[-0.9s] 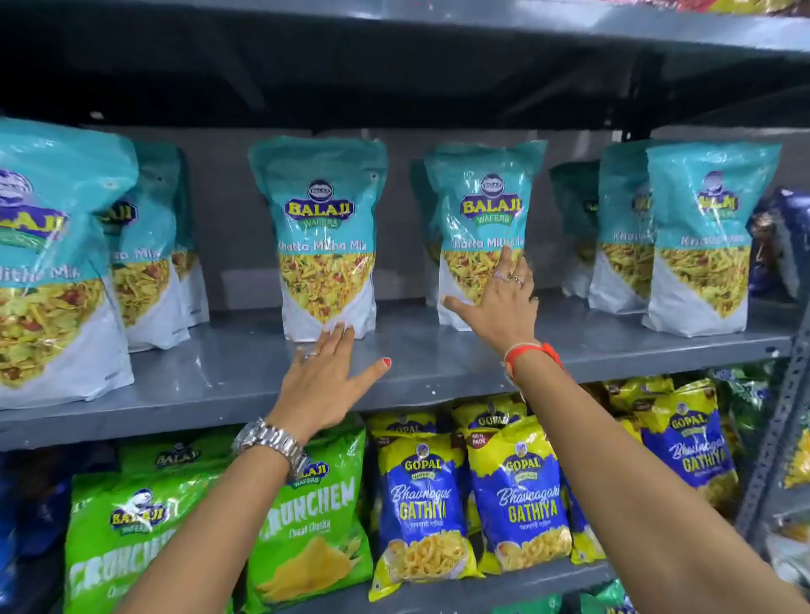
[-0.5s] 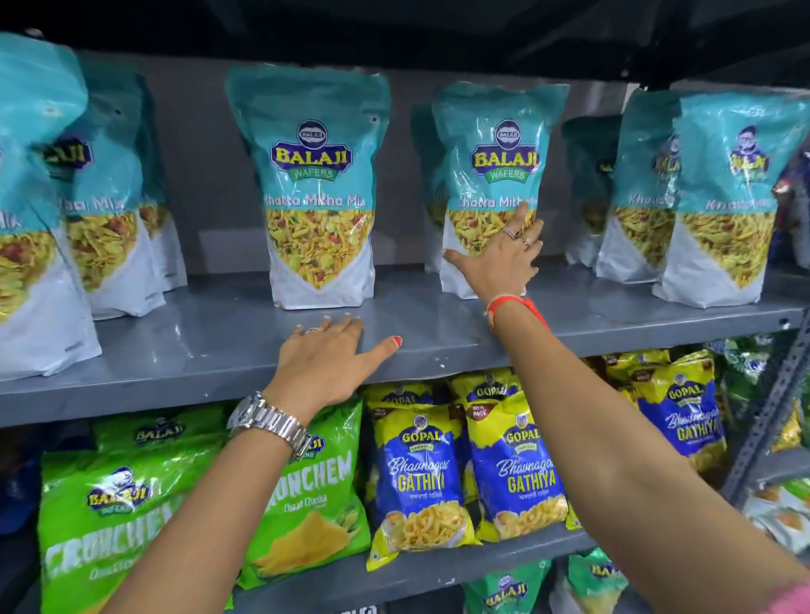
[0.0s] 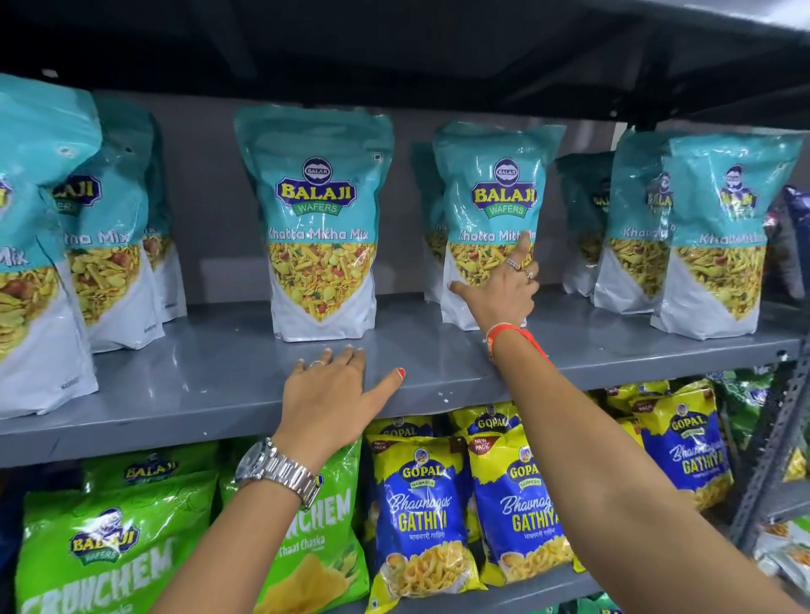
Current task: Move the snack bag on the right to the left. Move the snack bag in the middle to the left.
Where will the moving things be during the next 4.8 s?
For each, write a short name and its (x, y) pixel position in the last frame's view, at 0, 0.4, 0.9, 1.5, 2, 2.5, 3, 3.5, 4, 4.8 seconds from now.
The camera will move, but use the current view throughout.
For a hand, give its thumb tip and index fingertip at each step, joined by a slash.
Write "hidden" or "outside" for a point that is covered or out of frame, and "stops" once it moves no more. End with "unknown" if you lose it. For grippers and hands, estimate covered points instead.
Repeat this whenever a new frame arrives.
teal Balaji Khatta Mitha snack bag: (494, 225) (504, 227) (520, 232) (523, 231) (535, 229) (528, 235) stops
teal Balaji Khatta Mitha snack bag: (318, 223) (318, 223) (318, 223) (318, 223) (318, 223) (314, 226) (310, 224) (303, 231) (307, 237) (298, 236)
left hand: (401, 373)/(364, 345) (401, 374)/(366, 346) (404, 374)/(367, 349) (402, 375)/(366, 350) (361, 388)/(315, 365) (227, 392)/(209, 363) (232, 390)/(204, 398) (229, 389)/(203, 392) (224, 392)/(202, 387) (222, 393)/(206, 374)
right hand: (450, 282)/(530, 235) (458, 288)/(540, 240) (479, 301)/(567, 245) (484, 302)/(575, 245) (447, 297)/(526, 245) (273, 292)/(371, 251) (265, 289)/(366, 244) (255, 305)/(366, 252) (257, 324)/(383, 257) (233, 319)/(387, 264)

